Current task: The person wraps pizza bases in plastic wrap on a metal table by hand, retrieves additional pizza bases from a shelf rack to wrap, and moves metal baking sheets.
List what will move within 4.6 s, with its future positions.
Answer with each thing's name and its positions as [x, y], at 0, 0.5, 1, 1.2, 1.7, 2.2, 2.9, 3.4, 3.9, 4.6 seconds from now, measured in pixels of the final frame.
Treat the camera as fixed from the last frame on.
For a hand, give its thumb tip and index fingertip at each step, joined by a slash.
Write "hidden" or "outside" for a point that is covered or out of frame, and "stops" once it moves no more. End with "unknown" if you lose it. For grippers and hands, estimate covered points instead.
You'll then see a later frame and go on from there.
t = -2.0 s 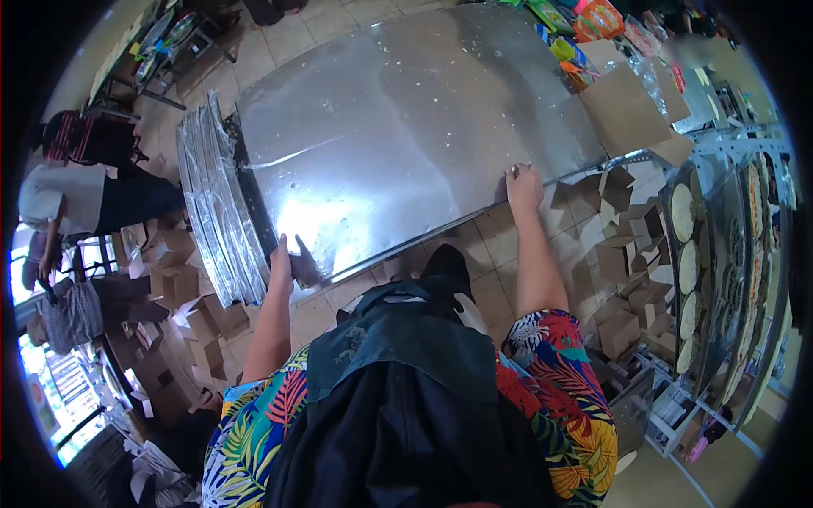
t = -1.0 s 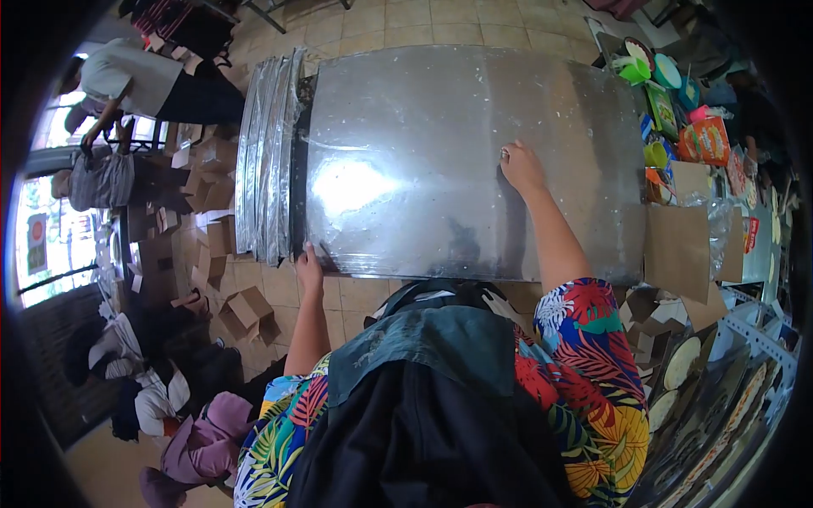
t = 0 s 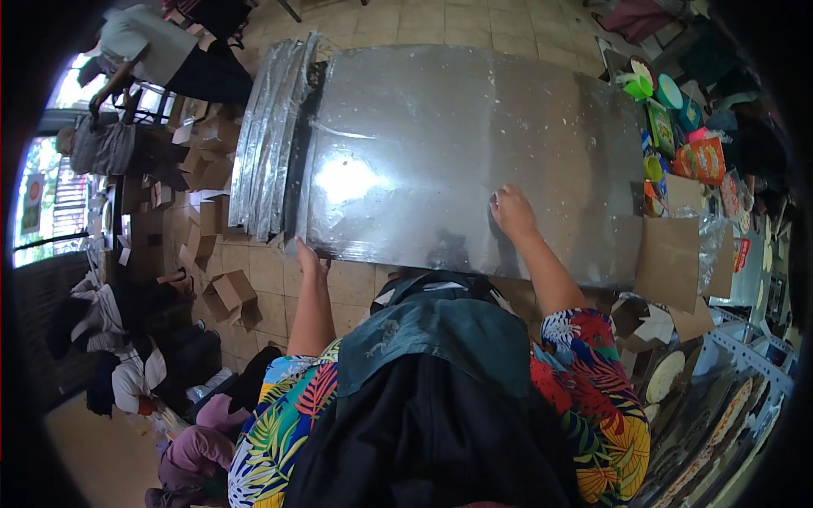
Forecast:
left hand: [294, 235]/[312, 239] [303, 239]/[308, 245] [305, 251]/[304, 258] [301, 245]/[297, 252] [302, 222]/[307, 234] [293, 240]/[317, 243] [311, 241]/[300, 248] stops
right hand: [499, 200]/[500, 200] [503, 163]/[504, 163] [498, 97]/[498, 100] [493, 104]/[492, 105] [570, 117]/[569, 119] [531, 109]/[526, 108] outside outside unknown

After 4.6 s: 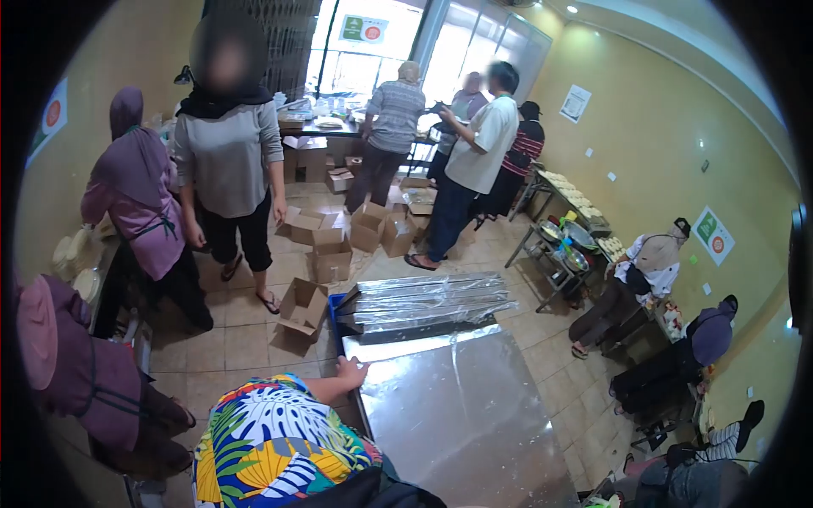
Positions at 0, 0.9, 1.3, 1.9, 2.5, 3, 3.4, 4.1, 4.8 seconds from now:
large metal baking sheet: [460, 425] [460, 425] [480, 436] [486, 449] [507, 406] [508, 398] [489, 408] [446, 351] [449, 342]
left hand: [369, 365]/[357, 362] [398, 362]/[377, 354] [403, 345]/[374, 352] [396, 337]/[375, 351] [400, 284]/[387, 298] [385, 288]/[371, 301] [369, 303]/[353, 318] [368, 342]/[364, 345] [369, 337]/[344, 341]

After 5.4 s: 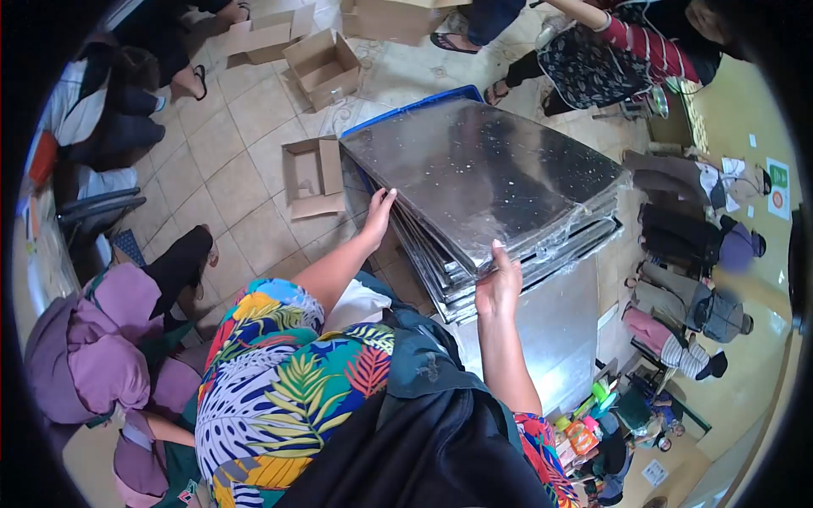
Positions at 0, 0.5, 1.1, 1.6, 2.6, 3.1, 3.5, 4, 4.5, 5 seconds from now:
large metal baking sheet: [489, 171] [487, 174] [512, 161] [512, 161] [512, 161] [512, 161] hidden hidden hidden hidden
clear plastic wrap sheet: hidden hidden hidden hidden outside [565, 494] [569, 506] outside outside [596, 494]
left hand: [393, 189]/[384, 187] [414, 195]/[395, 192] [423, 153]/[420, 162] [369, 223]/[377, 209] [555, 449]/[552, 445] [575, 480]/[581, 476] [567, 490]/[567, 489] [552, 483]/[554, 477] [606, 499]/[606, 497] [597, 490]/[595, 489]
right hand: [495, 242]/[503, 239] [507, 237]/[513, 238] [495, 194]/[489, 203] [564, 335]/[564, 326] [490, 482]/[495, 481] outside outside outside outside [594, 493]/[603, 494]

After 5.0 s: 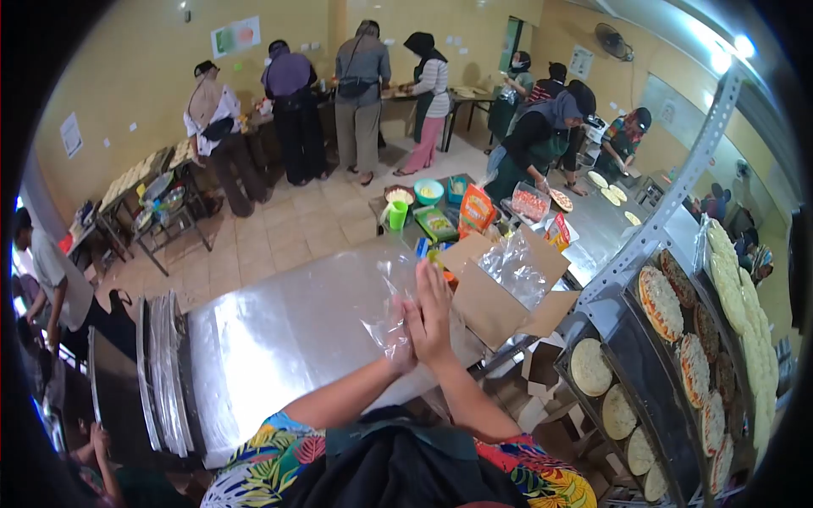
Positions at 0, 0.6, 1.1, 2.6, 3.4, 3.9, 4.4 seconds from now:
clear plastic wrap sheet: [396, 311] [391, 326] [360, 326] [337, 389] [330, 375] [330, 382] [352, 363]
left hand: [405, 297]/[431, 278] [359, 303]/[368, 319] [300, 305]/[311, 323] [298, 411]/[299, 404] [275, 362]/[275, 357] [283, 418]/[272, 374] [326, 419]/[318, 378]
right hand: [415, 298]/[428, 265] [426, 298]/[414, 305] [436, 300]/[429, 311] [384, 398]/[383, 392] [380, 341]/[375, 332] [397, 387]/[384, 350] [397, 378]/[389, 345]

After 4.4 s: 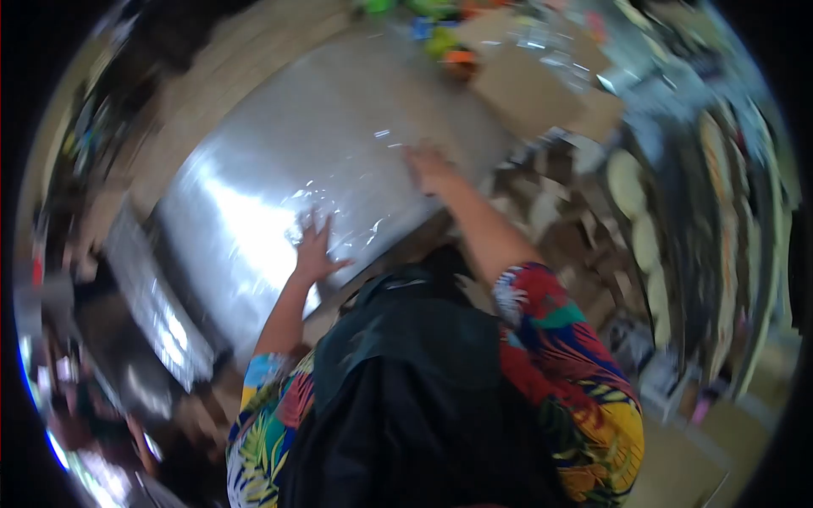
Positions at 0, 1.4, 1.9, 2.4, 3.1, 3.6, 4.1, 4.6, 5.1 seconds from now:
clear plastic wrap sheet: [371, 197] [371, 197] [371, 197] [371, 197] [371, 197] [383, 167] [403, 155] [372, 167] [367, 179]
round cheese-topped pizza base: [625, 184] [623, 182] [631, 191] [621, 210] [420, 163] [375, 169] [375, 169] [375, 169] [368, 176]
left hand: [349, 260]/[326, 211] [623, 142]/[609, 159] [614, 145]/[619, 167] [613, 158]/[623, 183] [364, 177]/[390, 167] [318, 187]/[321, 193] [349, 167]/[340, 167] [362, 178]/[357, 181] [356, 220]/[332, 213]
right hand: [424, 187]/[408, 146] [649, 214]/[632, 210] [655, 231]/[636, 213] [649, 243]/[631, 227] [476, 129]/[456, 139] [439, 146]/[453, 128] [449, 138]/[455, 135] [378, 201]/[368, 195] [371, 181]/[364, 151]

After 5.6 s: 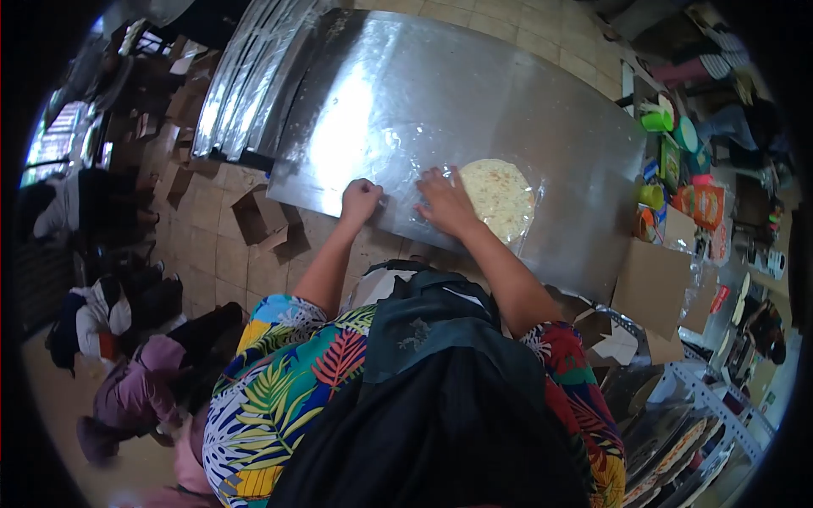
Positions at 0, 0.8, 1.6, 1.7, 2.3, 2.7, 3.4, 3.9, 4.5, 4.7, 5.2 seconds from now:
clear plastic wrap sheet: [451, 188] [495, 198] [443, 173] [404, 164] [373, 154] [353, 148] stops
round cheese-topped pizza base: [494, 201] [497, 201] [442, 173] [403, 164] [372, 154] [353, 148] stops
clear plastic wrap sheet: hidden hidden hidden hidden [707, 310] [693, 297] [698, 303] [723, 340] [711, 220] [718, 215] [648, 233]
left hand: [379, 191]/[374, 192] [494, 252]/[505, 232] [402, 152]/[408, 151] [356, 141]/[366, 144] unknown
right hand: [420, 202]/[424, 178] [506, 195]/[504, 188] [485, 177]/[478, 177] [437, 165]/[433, 161] [675, 251]/[677, 245] [694, 266]/[696, 257] [711, 329]/[711, 327] [742, 391]/[745, 390] [670, 242]/[682, 232] [685, 217]/[711, 206] [675, 236]/[672, 227]

